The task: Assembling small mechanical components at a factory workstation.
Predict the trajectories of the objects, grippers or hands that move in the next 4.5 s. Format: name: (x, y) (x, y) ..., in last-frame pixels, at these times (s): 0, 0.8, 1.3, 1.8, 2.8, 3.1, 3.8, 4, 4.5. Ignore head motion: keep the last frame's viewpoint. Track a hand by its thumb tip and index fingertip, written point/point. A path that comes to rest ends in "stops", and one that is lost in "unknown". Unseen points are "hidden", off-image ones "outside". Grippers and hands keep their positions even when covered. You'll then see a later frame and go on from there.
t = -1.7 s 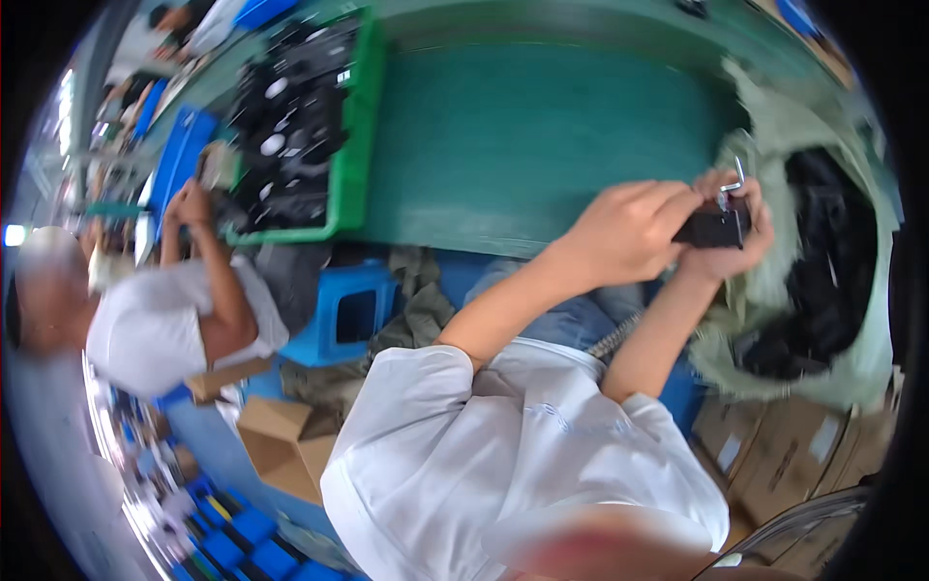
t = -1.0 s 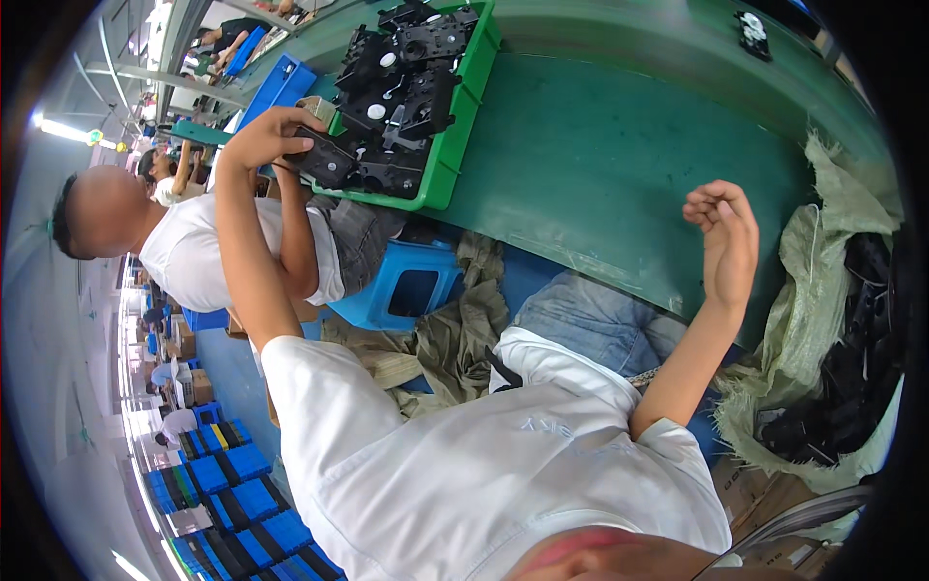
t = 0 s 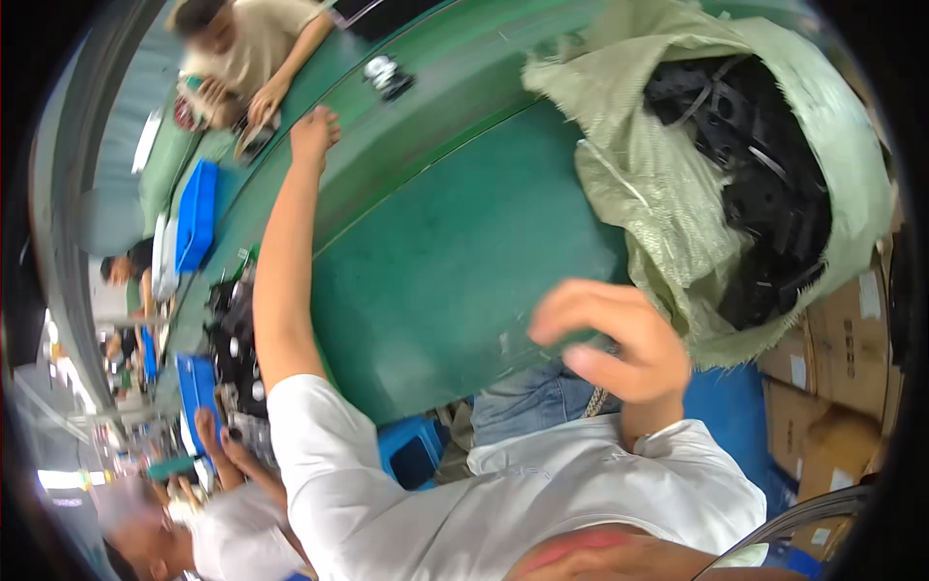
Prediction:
black gearbox base with white gears: (386, 77) (383, 60) (479, 237) (525, 283) (553, 261) (525, 250) (320, 337) (236, 373) (241, 310)
black plastic gearbox cover: hidden hidden (693, 196) (592, 220) (591, 225) (559, 227) (333, 318) (235, 364) (240, 306)
left hand: (326, 103)/(336, 108) (352, 62)/(366, 57) (454, 188)/(477, 135) (520, 247)/(493, 207) (560, 241)/(520, 205) (557, 241)/(526, 191) (358, 346)/(321, 329) (243, 378)/(226, 378) (370, 184)/(352, 175)
right hand: (573, 341)/(548, 330) (751, 138)/(745, 96) (712, 208)/(702, 143) (621, 255)/(621, 218) (597, 257)/(604, 230) (588, 251)/(585, 199) (563, 222)/(530, 207) (563, 225)/(535, 215) (567, 221)/(548, 220)

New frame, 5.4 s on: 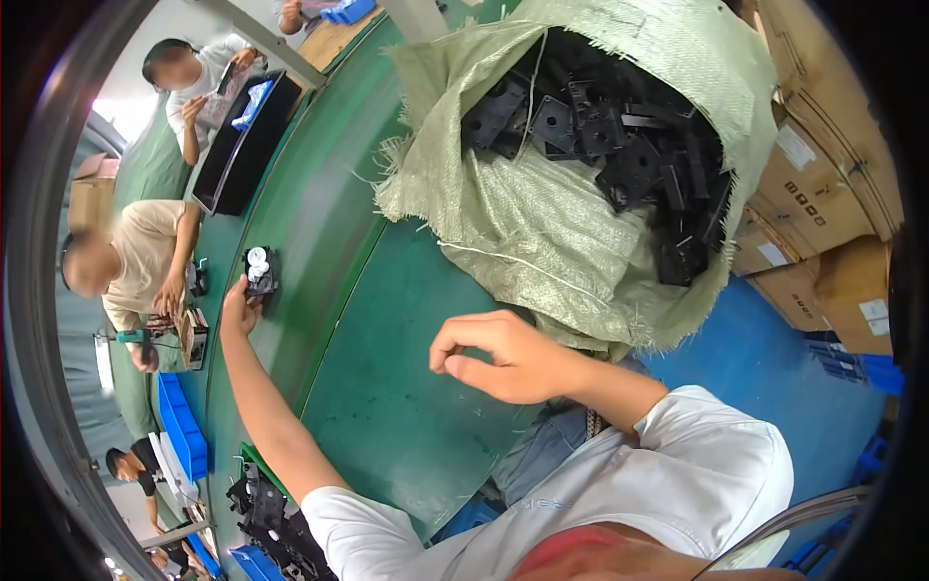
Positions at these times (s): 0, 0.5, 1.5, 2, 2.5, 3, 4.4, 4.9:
black gearbox base with white gears: (260, 273) (256, 282) (396, 456) (411, 435) (425, 438) (432, 437) (426, 404) (495, 366)
black plastic gearbox cover: (492, 116) (474, 117) (509, 332) (441, 403) (444, 408) (451, 404) (443, 385) (501, 368)
left hand: (237, 280)/(245, 280) (247, 284)/(257, 273) (405, 420)/(371, 368) (426, 406)/(371, 373) (445, 410)/(379, 378) (451, 410)/(387, 374) (466, 384)/(410, 355) (502, 382)/(471, 356)
right hand: (460, 357)/(446, 360) (487, 133)/(497, 101) (519, 359)/(498, 281) (486, 392)/(443, 362) (485, 402)/(432, 375) (486, 396)/(429, 359) (478, 388)/(422, 358) (526, 284)/(483, 292)

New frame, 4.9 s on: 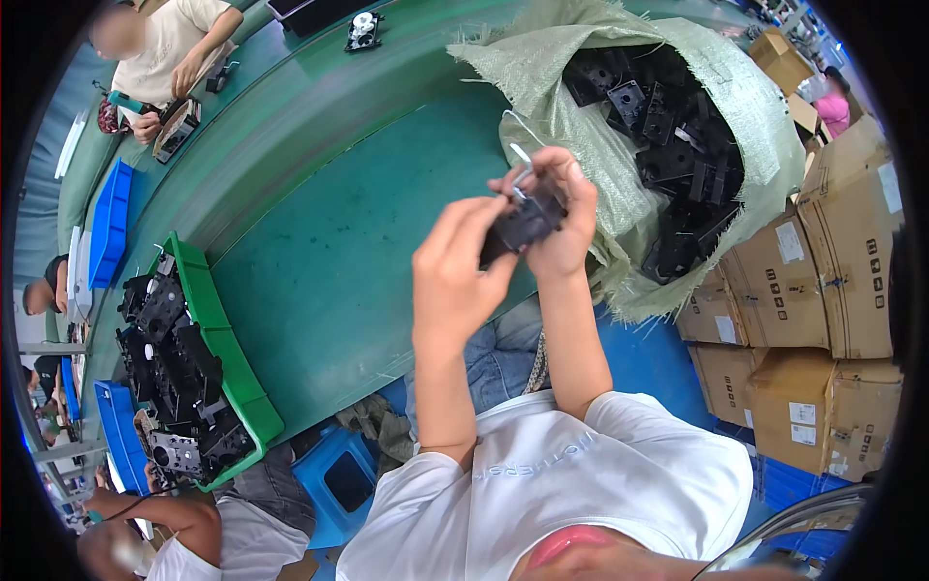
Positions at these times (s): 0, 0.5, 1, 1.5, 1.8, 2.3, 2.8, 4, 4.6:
black gearbox base with white gears: (523, 222) (370, 242) hidden hidden hidden hidden hidden hidden hidden
black plastic gearbox cover: (531, 222) (374, 247) hidden hidden hidden hidden hidden hidden hidden
black gearbox base with white gears: (363, 32) (363, 32) (363, 32) (363, 32) (255, 48) (372, 129) (427, 224) (419, 233) (419, 233)
green plastic bin of gearboxes: (193, 363) (193, 363) (193, 363) (193, 363) (193, 363) (193, 363) (193, 363) (201, 369) (192, 344)
left hand: (506, 255)/(504, 205) (379, 282)/(338, 254) (127, 342)/(121, 361) (281, 101)/(250, 102) (298, 91)/(280, 104) (377, 189)/(340, 174) (402, 221)/(380, 212) (250, 454)/(240, 456) (274, 383)/(255, 402)
right hand: (575, 177)/(534, 168) (540, 165)/(503, 169) (508, 183)/(485, 183) (505, 186)/(487, 189) (500, 192)/(484, 195) (498, 205)/(481, 201) (593, 79)/(597, 56) (570, 202)/(560, 173) (263, 348)/(278, 311)

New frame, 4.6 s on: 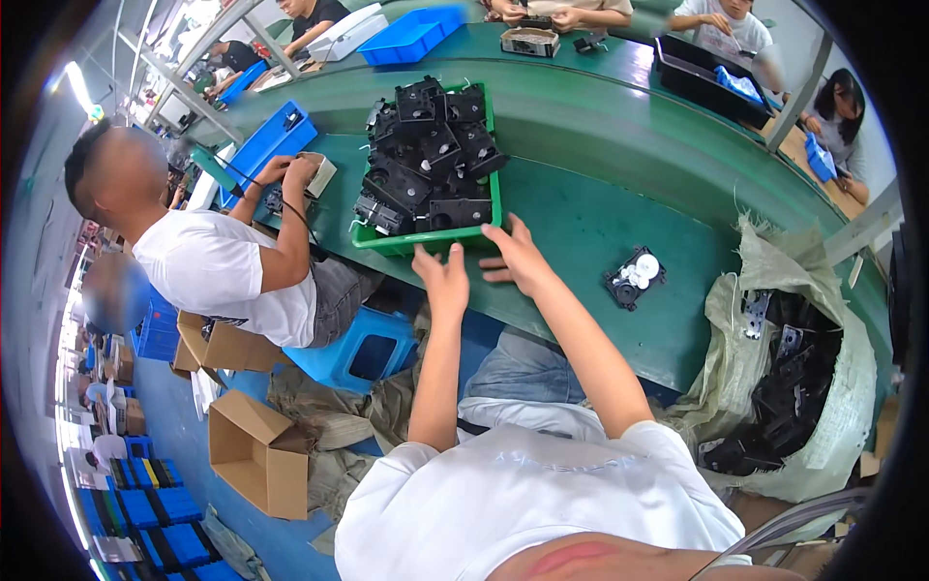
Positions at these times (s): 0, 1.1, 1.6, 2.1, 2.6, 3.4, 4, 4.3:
assembled black gearbox with crank: (382, 214) (382, 214) (436, 156) (423, 131) (429, 114) hidden hidden hidden
green plastic bin of gearboxes: (430, 167) (477, 122) (486, 100) (463, 128) (456, 107) (455, 39) stops
blue plastic bin: (412, 35) (412, 35) (425, 38) (371, 51) (323, 79) (449, 255) (453, 203) (453, 203)
left hand: (455, 250)/(422, 244) (394, 74)/(390, 60) (416, 60)/(413, 56) (354, 31)/(342, 40) (306, 21)/(281, 31) (472, 346)/(470, 343) (523, 303)/(530, 279) (650, 133)/(652, 135)
right hand: (488, 228)/(506, 220) (517, 209)/(529, 189) (523, 197)/(536, 171) (500, 177)/(510, 166) (495, 140)/(505, 133) (598, 133)/(586, 129) (703, 358)/(700, 337) (666, 381)/(666, 361)

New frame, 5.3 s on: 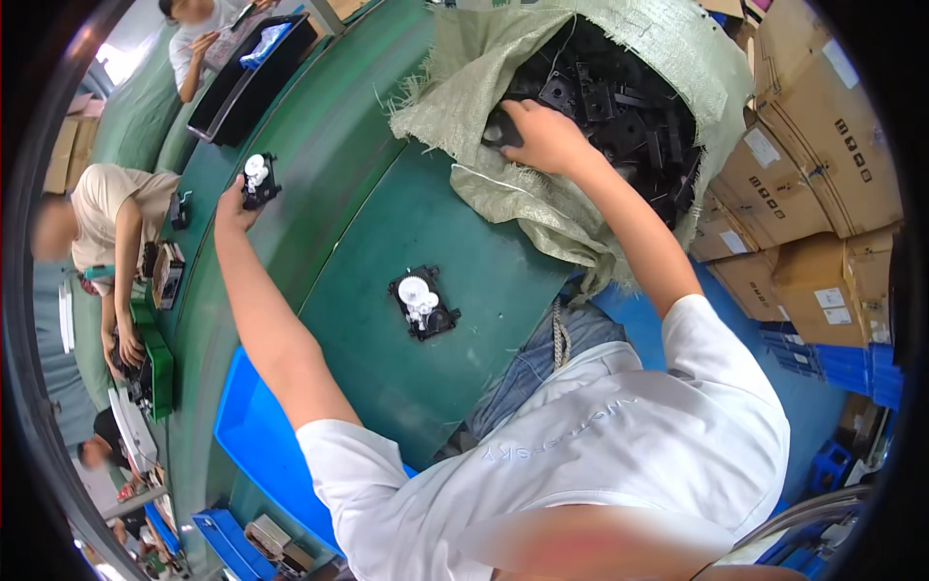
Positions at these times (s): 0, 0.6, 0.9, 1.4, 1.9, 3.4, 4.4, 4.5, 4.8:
black gearbox base with white gears: (258, 180) (346, 235) (393, 291) (404, 303) (406, 301) (418, 278) (255, 436) stops
black plastic gearbox cover: (504, 128) (568, 168) (474, 221) (423, 262) (423, 262) (436, 258) (259, 434) stops
left hand: (226, 165)/(241, 159) (320, 251)/(314, 214) (355, 305)/(356, 275) (385, 299)/(375, 288) (390, 296)/(378, 286) (421, 276)/(388, 272) (249, 294)/(240, 291) (247, 263)/(241, 261) (238, 189)/(241, 188)
right hand: (516, 142)/(511, 111) (599, 122)/(532, 113) (494, 227)/(468, 175) (458, 307)/(436, 277) (464, 309)/(437, 280) (464, 296)/(414, 258) (458, 260)/(437, 261) (473, 269)/(454, 269) (581, 166)/(569, 148)

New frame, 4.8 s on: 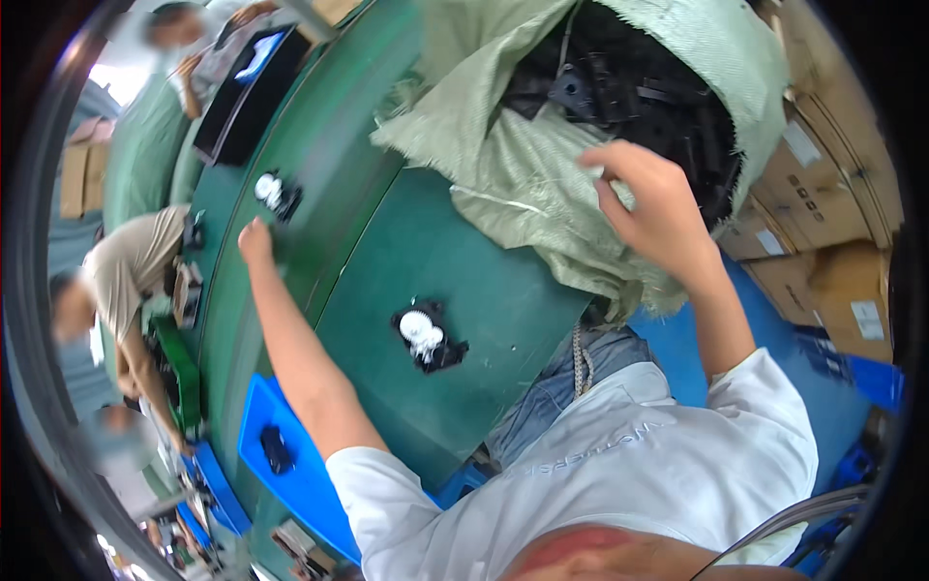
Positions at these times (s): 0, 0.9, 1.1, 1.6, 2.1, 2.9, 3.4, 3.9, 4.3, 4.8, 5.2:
black gearbox base with white gears: (276, 195) (287, 226) (339, 305) (427, 358) (431, 354) (429, 328) (424, 335) (363, 389) (301, 454) (294, 468) (294, 468)
black plastic gearbox cover: hidden (583, 105) (596, 168) (471, 293) (457, 311) (446, 301) (443, 323) (367, 382) (302, 451) (293, 465) (293, 465)
left hand: (250, 208)/(255, 206) (262, 227)/(276, 189) (320, 306)/(320, 250) (419, 339)/(401, 315) (422, 337)/(405, 320) (433, 327)/(407, 316) (460, 337)/(402, 319) (373, 401)/(342, 383) (298, 461)/(278, 424) (398, 334)/(394, 323) (364, 315)/(362, 307)
right hand: (609, 185)/(594, 166) (589, 111)/(582, 98) (601, 146)/(566, 136) (485, 266)/(438, 247) (461, 291)/(417, 269) (453, 285)/(414, 259) (473, 260)/(417, 259) (435, 312)/(407, 314) (507, 272)/(481, 269) (603, 136)/(604, 117) (590, 114)/(615, 85)

